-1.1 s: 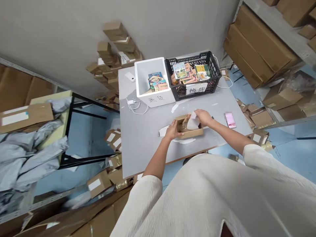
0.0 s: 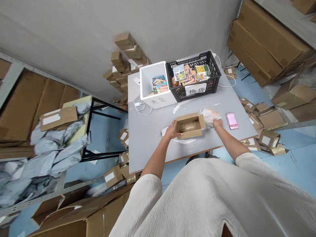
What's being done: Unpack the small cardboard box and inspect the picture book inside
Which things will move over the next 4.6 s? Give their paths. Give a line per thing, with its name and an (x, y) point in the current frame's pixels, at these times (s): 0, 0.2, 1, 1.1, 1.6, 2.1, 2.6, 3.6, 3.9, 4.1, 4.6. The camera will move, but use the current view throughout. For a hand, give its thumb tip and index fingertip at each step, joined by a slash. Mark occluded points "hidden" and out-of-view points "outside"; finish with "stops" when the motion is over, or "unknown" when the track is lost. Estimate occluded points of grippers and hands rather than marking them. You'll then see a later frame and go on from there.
small cardboard box: (189, 126) (189, 126) (188, 125) (188, 125) (185, 121) (166, 116) (158, 117) stops
white wrapping sheet: (210, 117) (209, 119) (211, 116) (211, 116) (211, 116) (211, 116) (211, 116) (209, 115) (207, 117) (205, 118) (202, 119)
left hand: (183, 135)/(177, 120) (184, 135)/(178, 120) (186, 133)/(180, 121) (186, 134)/(181, 124) (178, 130)/(182, 128) (162, 127)/(165, 125) (155, 127)/(158, 127) (184, 123)/(187, 118) (198, 122)/(200, 117) (204, 124)/(204, 116) (204, 129)/(202, 121)
right hand: (211, 119)/(213, 117) (210, 121)/(211, 121) (200, 127)/(200, 123) (201, 129)/(200, 124) (200, 126)/(200, 127) (183, 120)/(182, 121) (176, 120)/(175, 121) (201, 118)/(199, 116) (210, 120)/(210, 112) (208, 123)/(209, 115) (209, 127)/(205, 124)

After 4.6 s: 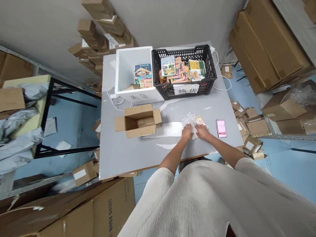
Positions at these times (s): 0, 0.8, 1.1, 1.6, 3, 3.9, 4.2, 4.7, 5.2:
white wrapping sheet: (191, 123) (191, 124) (191, 126) (192, 118) (147, 124) (139, 122) stops
small pink picture book: (200, 122) (200, 122) (200, 122) (200, 122) (200, 122) (197, 126) (196, 124) (196, 123) (192, 127)
left hand: (192, 134)/(191, 124) (189, 132)/(191, 128) (189, 131)/(191, 128) (187, 123)/(189, 121) (144, 124)/(146, 123) (178, 123)/(182, 118) (189, 128)/(192, 123) (195, 134)/(197, 130) (189, 125)/(191, 125)
right hand: (197, 133)/(194, 128) (196, 134)/(193, 130) (196, 134)/(193, 129) (192, 127)/(189, 121) (153, 125)/(150, 122) (192, 122)/(189, 120) (201, 124)/(198, 121) (202, 124)/(199, 121) (194, 124)/(191, 120)

